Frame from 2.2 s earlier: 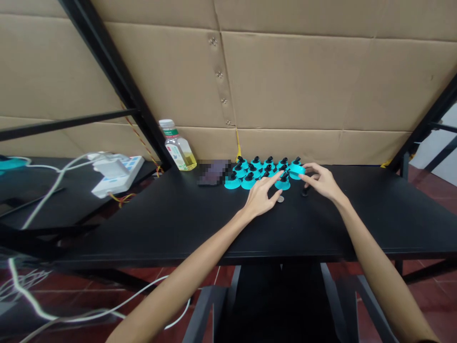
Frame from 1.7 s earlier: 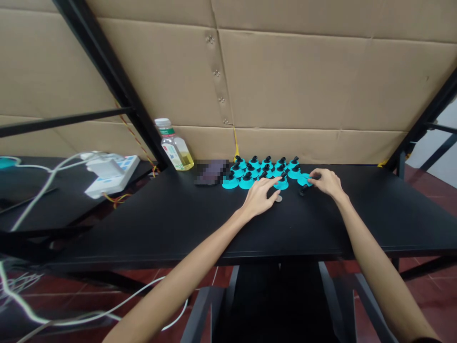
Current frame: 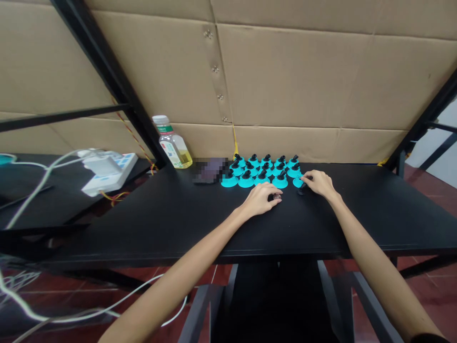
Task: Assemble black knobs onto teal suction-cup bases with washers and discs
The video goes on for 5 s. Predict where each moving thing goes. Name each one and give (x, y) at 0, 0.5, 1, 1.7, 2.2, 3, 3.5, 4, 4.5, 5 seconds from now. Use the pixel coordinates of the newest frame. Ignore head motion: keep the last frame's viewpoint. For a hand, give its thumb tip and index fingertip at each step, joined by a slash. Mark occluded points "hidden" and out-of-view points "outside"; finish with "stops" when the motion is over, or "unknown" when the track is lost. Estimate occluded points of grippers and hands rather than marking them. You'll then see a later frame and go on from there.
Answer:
teal suction-cup base: (281, 183) (281, 183) (279, 182) (267, 186) (266, 185) (267, 184) (267, 183) (268, 185) stops
black knob: (282, 175) (282, 175) (281, 174) (273, 180) (273, 178) (274, 176) (274, 177) (275, 179) stops
left hand: (282, 198)/(284, 196) (280, 195)/(281, 192) (278, 187)/(275, 173) (277, 189)/(272, 178) (274, 189)/(271, 179) (277, 186)/(272, 178) (278, 188)/(272, 176) (279, 190)/(274, 176) (279, 192)/(276, 179) (281, 194)/(276, 182)
right hand: (302, 178)/(302, 180) (295, 169)/(296, 171) (279, 169)/(282, 173) (268, 175)/(281, 182) (270, 182)/(274, 181) (272, 177)/(270, 179) (275, 177)/(272, 175) (275, 177)/(272, 177) (279, 181)/(271, 177) (281, 184)/(271, 181)

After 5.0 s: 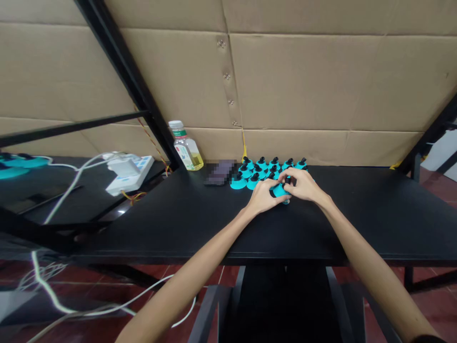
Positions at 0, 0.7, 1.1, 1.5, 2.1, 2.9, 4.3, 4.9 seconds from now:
right hand: (289, 186)/(280, 183) (283, 182)/(281, 182) (282, 180)/(282, 179) (286, 179)/(283, 179) (291, 185)/(284, 184) (289, 182)/(285, 180) (280, 181)/(287, 187) (287, 180)/(282, 179)

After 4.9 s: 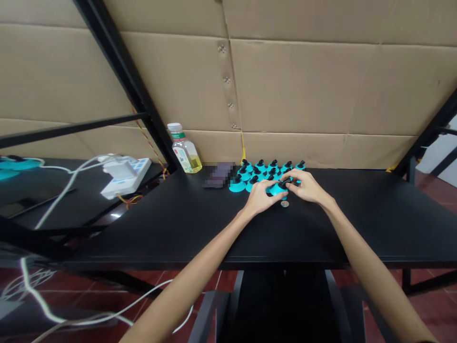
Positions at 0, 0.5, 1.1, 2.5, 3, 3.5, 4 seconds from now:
black knob: (283, 184) (284, 186) (287, 184) (308, 193) (308, 194) (312, 198) (316, 200)
right hand: (287, 183)/(281, 182) (286, 184)/(283, 185) (288, 186)/(284, 184) (301, 193)/(305, 192) (301, 196)/(306, 194) (307, 197)/(313, 198) (305, 197)/(314, 198)

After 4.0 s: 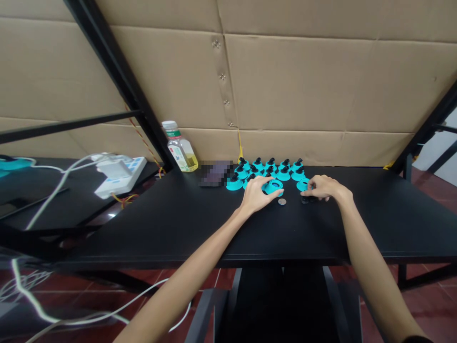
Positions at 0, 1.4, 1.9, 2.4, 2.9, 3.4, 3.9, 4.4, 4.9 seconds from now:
teal suction-cup base: (273, 187) (274, 194) (273, 194) (274, 191) (273, 183) (275, 180) (278, 181) (284, 187) hidden
left hand: (282, 190)/(276, 180) (279, 193)/(280, 192) (276, 196)/(278, 195) (277, 190)/(278, 187) (273, 177)/(273, 175) (273, 176)/(272, 173) (280, 188)/(273, 167) (266, 181)/(267, 175) (267, 182)/(269, 178)
right hand: (302, 195)/(311, 196) (280, 191)/(287, 200) (278, 194)/(286, 201) (279, 188)/(289, 196) (278, 183)/(287, 191) (281, 184)/(285, 188) (281, 183)/(280, 182) (287, 186)/(287, 187) (280, 177)/(280, 172)

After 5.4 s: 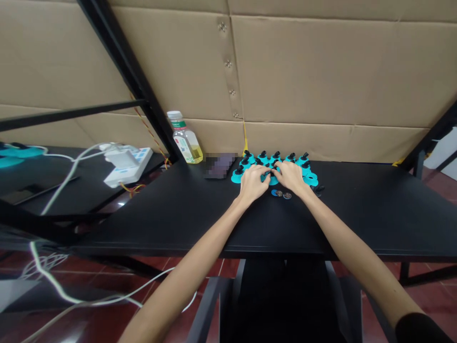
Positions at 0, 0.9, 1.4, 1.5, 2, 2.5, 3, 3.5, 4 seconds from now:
left hand: (268, 175)/(273, 171) (280, 182)/(275, 172) (278, 180)/(274, 171) (277, 180)/(274, 172) (273, 178)/(274, 170) (272, 174)/(272, 166) (274, 180)/(278, 171) stops
right hand: (274, 170)/(276, 169) (272, 167)/(285, 177) (272, 168)/(280, 177) (273, 169)/(279, 177) (272, 170)/(275, 175) (270, 165)/(281, 178) (277, 174)/(278, 176) (280, 177)/(276, 173) (278, 174)/(273, 173)

